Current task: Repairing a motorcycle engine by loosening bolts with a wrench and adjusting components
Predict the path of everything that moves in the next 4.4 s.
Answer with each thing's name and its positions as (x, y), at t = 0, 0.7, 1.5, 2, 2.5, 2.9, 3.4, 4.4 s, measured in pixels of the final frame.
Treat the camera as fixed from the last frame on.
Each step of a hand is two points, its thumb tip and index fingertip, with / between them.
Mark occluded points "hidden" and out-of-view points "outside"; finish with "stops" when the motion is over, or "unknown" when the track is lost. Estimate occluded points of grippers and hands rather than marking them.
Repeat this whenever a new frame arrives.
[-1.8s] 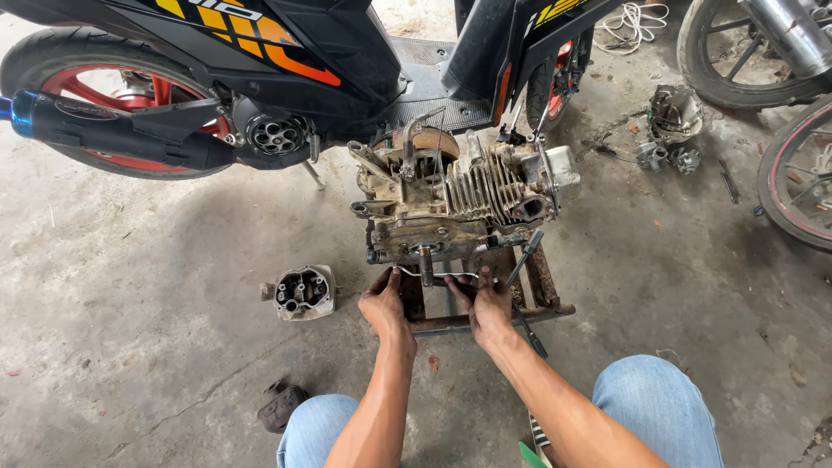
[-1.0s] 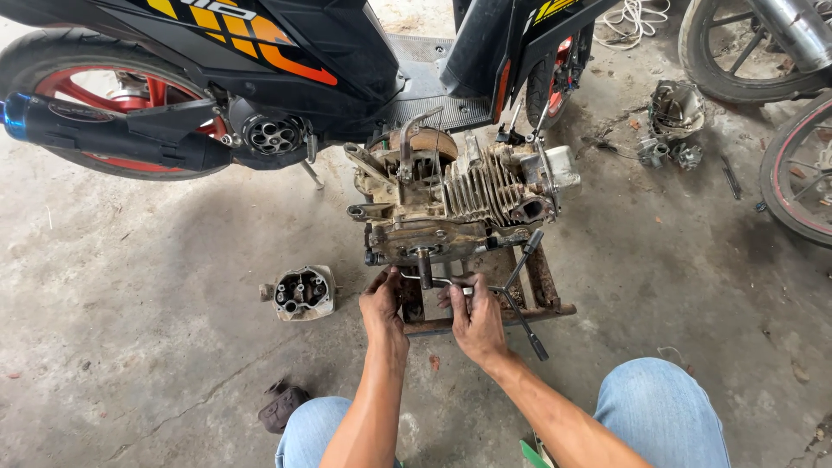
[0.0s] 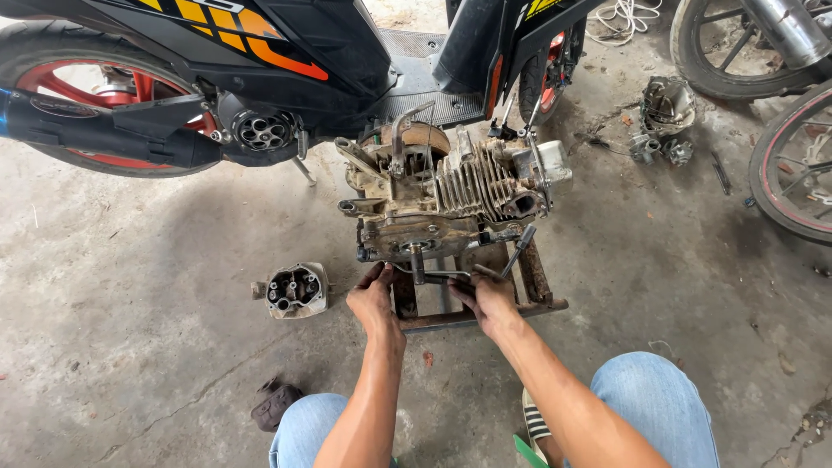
silver offset ring wrench: (439, 273) (423, 274) (437, 274) (422, 277) (433, 276) (438, 273) (429, 272) (438, 273)
right hand: (478, 272)/(475, 269) (434, 276)/(440, 277) (475, 278)/(471, 276) (435, 289)/(432, 287) (475, 277)/(466, 281) (465, 274)/(461, 276) (450, 272)/(450, 272) (458, 269)/(454, 266)

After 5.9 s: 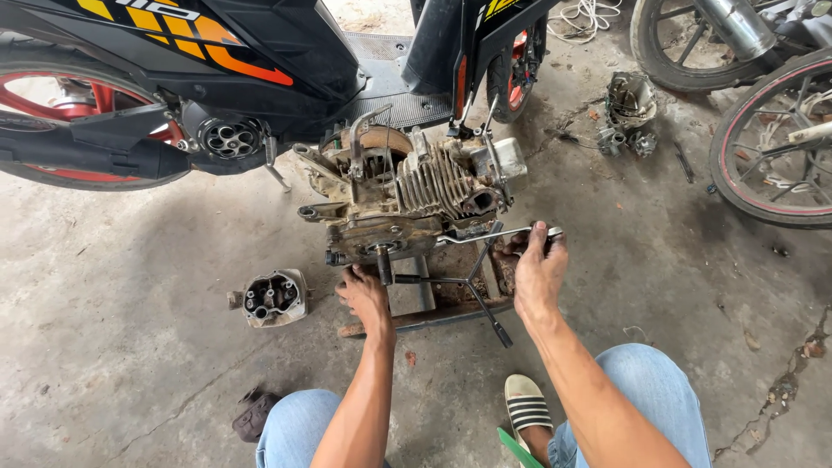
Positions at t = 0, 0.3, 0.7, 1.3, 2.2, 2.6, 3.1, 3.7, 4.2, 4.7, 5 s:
silver offset ring wrench: (498, 234) (498, 230) (500, 233) (512, 232) (490, 252) (500, 244) (502, 239) (471, 237) (427, 241) (452, 255) (492, 237)
left hand: (352, 265)/(354, 271) (351, 267)/(355, 268) (349, 254)/(322, 245) (436, 241)/(417, 175) (437, 256)/(418, 182) (430, 243)/(413, 177) (435, 241)/(412, 180) (448, 246)/(414, 180) (430, 223)/(420, 182) (435, 246)/(415, 181) (440, 248)/(414, 181)
right hand: (541, 223)/(531, 230) (541, 217)/(529, 226) (544, 222)/(530, 230) (533, 223)/(522, 233) (500, 256)/(503, 257) (551, 241)/(535, 246) (550, 232)/(532, 238) (471, 230)/(467, 223) (420, 243)/(423, 238) (446, 241)/(448, 248) (516, 226)/(498, 240)

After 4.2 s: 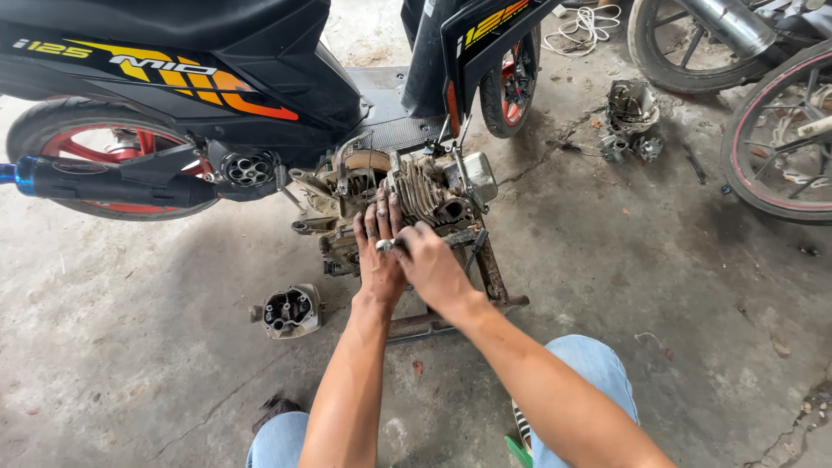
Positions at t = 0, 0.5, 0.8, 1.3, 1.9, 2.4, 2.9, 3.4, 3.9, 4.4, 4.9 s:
silver offset ring wrench: (400, 247) (424, 259) (469, 243) (473, 240) (431, 242) (469, 239) (464, 239) (444, 245) (464, 250) (447, 245) (466, 249)
left hand: (407, 232)/(394, 195) (416, 253)/(391, 195) (421, 255)/(391, 195) (427, 250)/(393, 194) (411, 254)/(393, 195) (426, 256)/(391, 195) (418, 261)/(390, 196) (424, 258)/(388, 197) (421, 256)/(388, 197) (426, 261)/(389, 197) (417, 258)/(390, 196)
right hand: (394, 249)/(397, 245) (417, 246)/(421, 253) (490, 233)/(474, 246) (491, 231)/(470, 241) (419, 240)/(425, 241) (480, 234)/(470, 246) (469, 232)/(463, 242) (434, 239)/(437, 242) (473, 241)/(463, 243) (441, 239)/(441, 244) (474, 245)/(477, 252)

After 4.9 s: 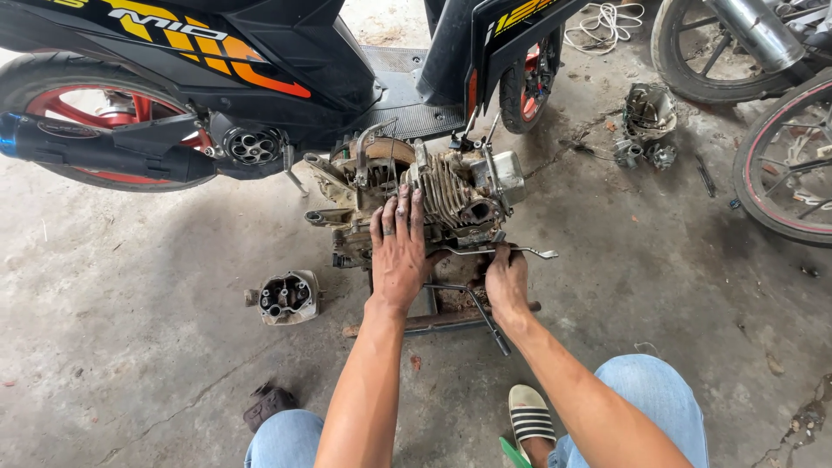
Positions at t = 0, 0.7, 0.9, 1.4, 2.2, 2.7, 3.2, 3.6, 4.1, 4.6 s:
silver offset ring wrench: (491, 251) (441, 271) (485, 249) (491, 254) (491, 246) (482, 243) (486, 241) (489, 253) (479, 242) (491, 246)
right hand: (503, 249)/(502, 255) (440, 268)/(438, 262) (487, 244)/(479, 252) (499, 250)/(489, 251) (506, 242)/(497, 260) (484, 246)/(478, 251) (492, 232)/(485, 243) (501, 240)/(486, 241) (479, 235)/(476, 238) (506, 240)/(491, 245)

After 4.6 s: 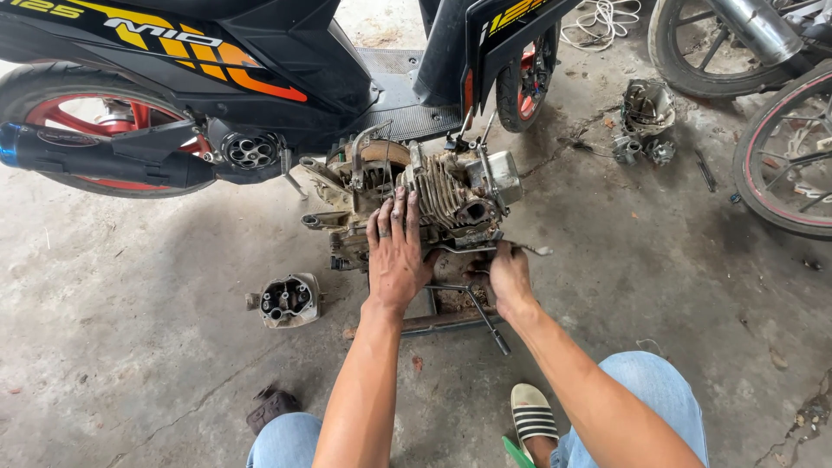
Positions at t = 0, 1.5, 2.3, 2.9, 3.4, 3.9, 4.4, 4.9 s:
silver offset ring wrench: (487, 248) (488, 248) (461, 258) (487, 248) (478, 250) (490, 249) (482, 247) (480, 250)
right hand: (502, 242)/(487, 247) (494, 240)/(481, 257) (454, 252)/(454, 252) (499, 245)/(492, 253) (476, 244)/(472, 250) (505, 246)/(491, 257) (483, 237)/(478, 242) (475, 247)/(468, 255)

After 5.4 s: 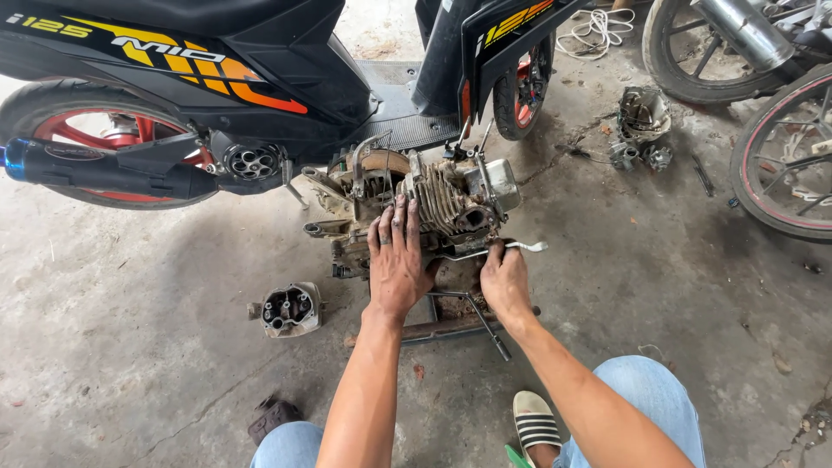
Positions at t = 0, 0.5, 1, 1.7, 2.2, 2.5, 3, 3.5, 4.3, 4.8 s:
silver offset ring wrench: (485, 252) (471, 256) (487, 251) (488, 251) (433, 280) (487, 252) (435, 277) (491, 255) stops
right hand: (500, 243)/(489, 254) (463, 249)/(462, 250) (496, 245)/(488, 260) (493, 239)/(485, 260) (440, 273)/(441, 274) (497, 244)/(487, 259) (435, 272)/(440, 273) (501, 249)/(484, 267) (501, 250)/(492, 266) (492, 247)/(482, 255)

